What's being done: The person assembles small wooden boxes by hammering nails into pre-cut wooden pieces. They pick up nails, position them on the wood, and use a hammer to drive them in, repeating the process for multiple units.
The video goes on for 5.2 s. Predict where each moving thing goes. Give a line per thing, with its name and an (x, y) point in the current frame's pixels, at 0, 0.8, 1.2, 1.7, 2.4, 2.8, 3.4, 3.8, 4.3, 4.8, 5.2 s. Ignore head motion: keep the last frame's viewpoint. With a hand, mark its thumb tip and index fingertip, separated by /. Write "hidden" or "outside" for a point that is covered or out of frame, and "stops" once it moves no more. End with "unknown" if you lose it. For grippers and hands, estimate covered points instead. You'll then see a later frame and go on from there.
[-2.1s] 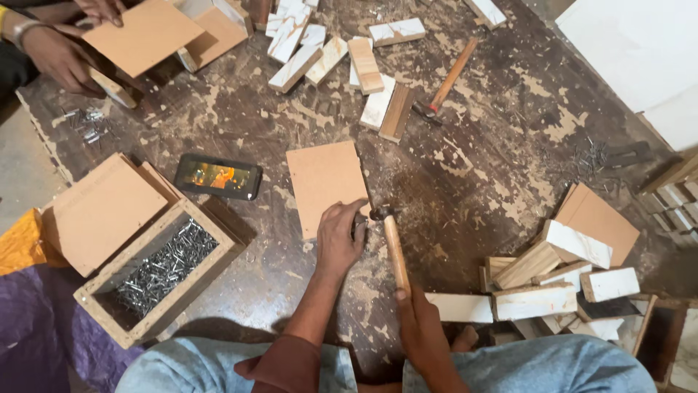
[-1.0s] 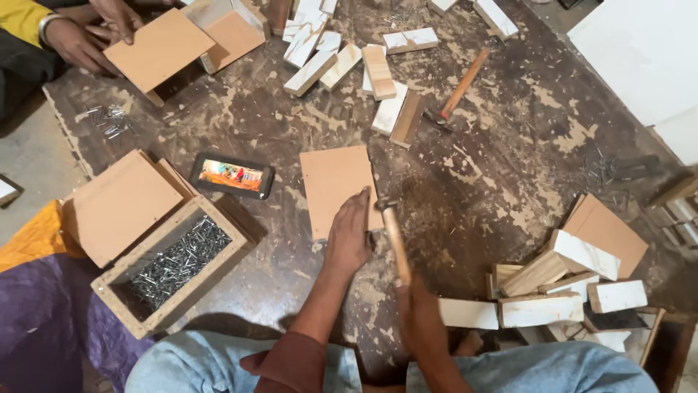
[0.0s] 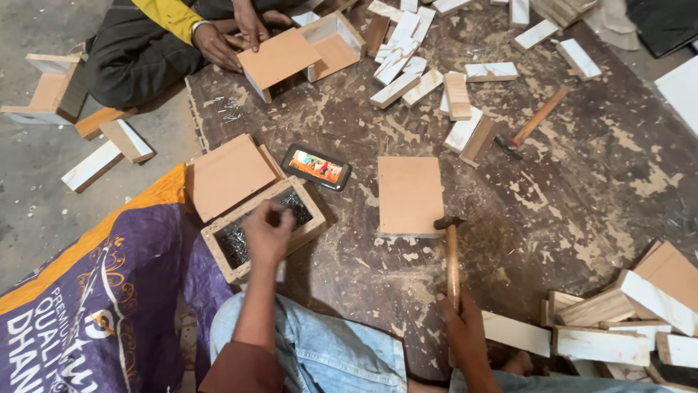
hammer with pale wooden handle: (453, 265) (435, 264) (425, 263) (421, 265) (435, 263) (429, 265) (444, 274) (427, 264) (490, 234) stops
tan MDF box panel: (410, 195) (410, 195) (410, 195) (410, 195) (410, 195) (410, 195) (410, 195) (410, 195) (448, 248) (502, 221) (416, 203)
white marble-faced wood block: hidden hidden hidden hidden hidden hidden hidden hidden (410, 176) (418, 184) (419, 256)
left hand: (292, 211)/(288, 207) (388, 234)/(394, 225) (389, 233)/(392, 210) (389, 236)/(389, 206) (381, 235)/(383, 219) (381, 234)/(383, 220) (381, 233)/(379, 217) (382, 233)/(381, 214) (405, 250)/(417, 228) (395, 181)/(382, 162) (382, 260)/(389, 245)
right hand: (439, 293)/(440, 295) (442, 304)/(431, 310) (438, 302)/(435, 306) (434, 310)/(440, 316) (442, 301)/(438, 309) (437, 302)/(435, 313) (436, 312)/(437, 304) (438, 299)/(441, 300) (501, 243)/(527, 221) (544, 245)/(546, 229) (444, 246)/(450, 230)

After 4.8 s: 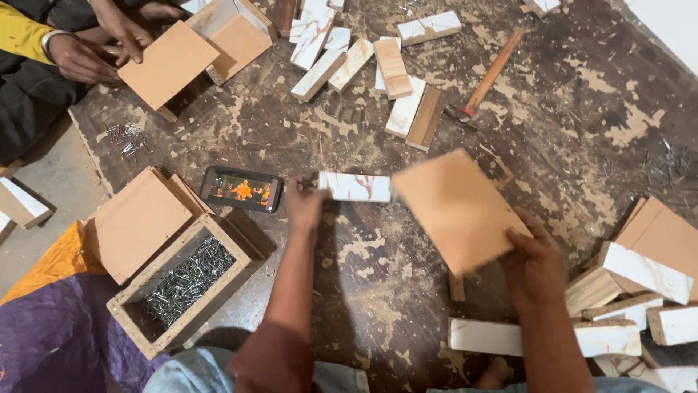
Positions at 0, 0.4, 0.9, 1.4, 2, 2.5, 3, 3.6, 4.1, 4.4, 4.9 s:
tan MDF box panel: (460, 211) (359, 208) (354, 208) (353, 212) stops
white marble-faced wood block: (356, 188) (373, 270) (362, 261) (360, 263) hidden hidden hidden hidden hidden hidden hidden
small steel nail: hidden hidden hidden hidden hidden hidden hidden hidden hidden (378, 254) (392, 254)
left hand: (331, 187)/(313, 166) (337, 277)/(341, 259) (332, 271)/(327, 255) (331, 266)/(324, 244) (323, 268)/(326, 252) (323, 269)/(329, 254) (314, 274)/(317, 259) (215, 251)/(213, 248) (290, 266)/(291, 249) (370, 258)/(377, 249) (385, 258)/(390, 246)
right hand: (510, 233)/(511, 211) (400, 251)/(405, 229) (401, 243)/(398, 235) (392, 260)/(395, 244) (388, 259)/(392, 246) (395, 256)/(395, 250) (398, 257)/(395, 250) (398, 253)/(397, 247) (399, 254)/(397, 249) (398, 256)/(396, 250) (394, 260)/(395, 252)

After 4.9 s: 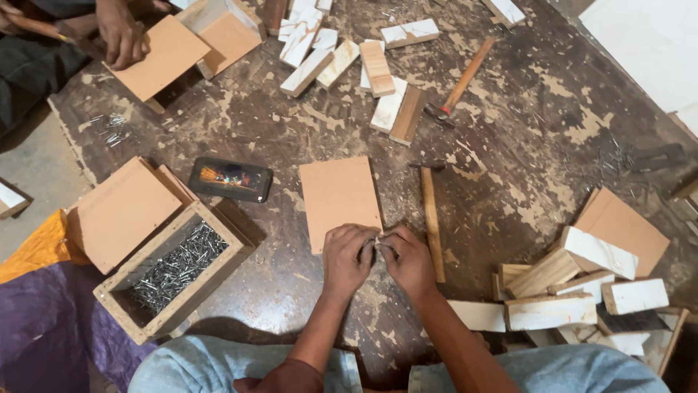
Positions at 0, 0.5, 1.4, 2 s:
hammer with pale wooden handle: (431, 216) (433, 211) (410, 282) (396, 273)
left hand: (370, 243)/(375, 231) (369, 244)/(374, 219) (370, 246)/(371, 212) (362, 250)/(362, 204)
right hand: (379, 245)/(380, 237) (429, 225)/(434, 224) (409, 328)/(419, 318) (399, 317)/(410, 308)

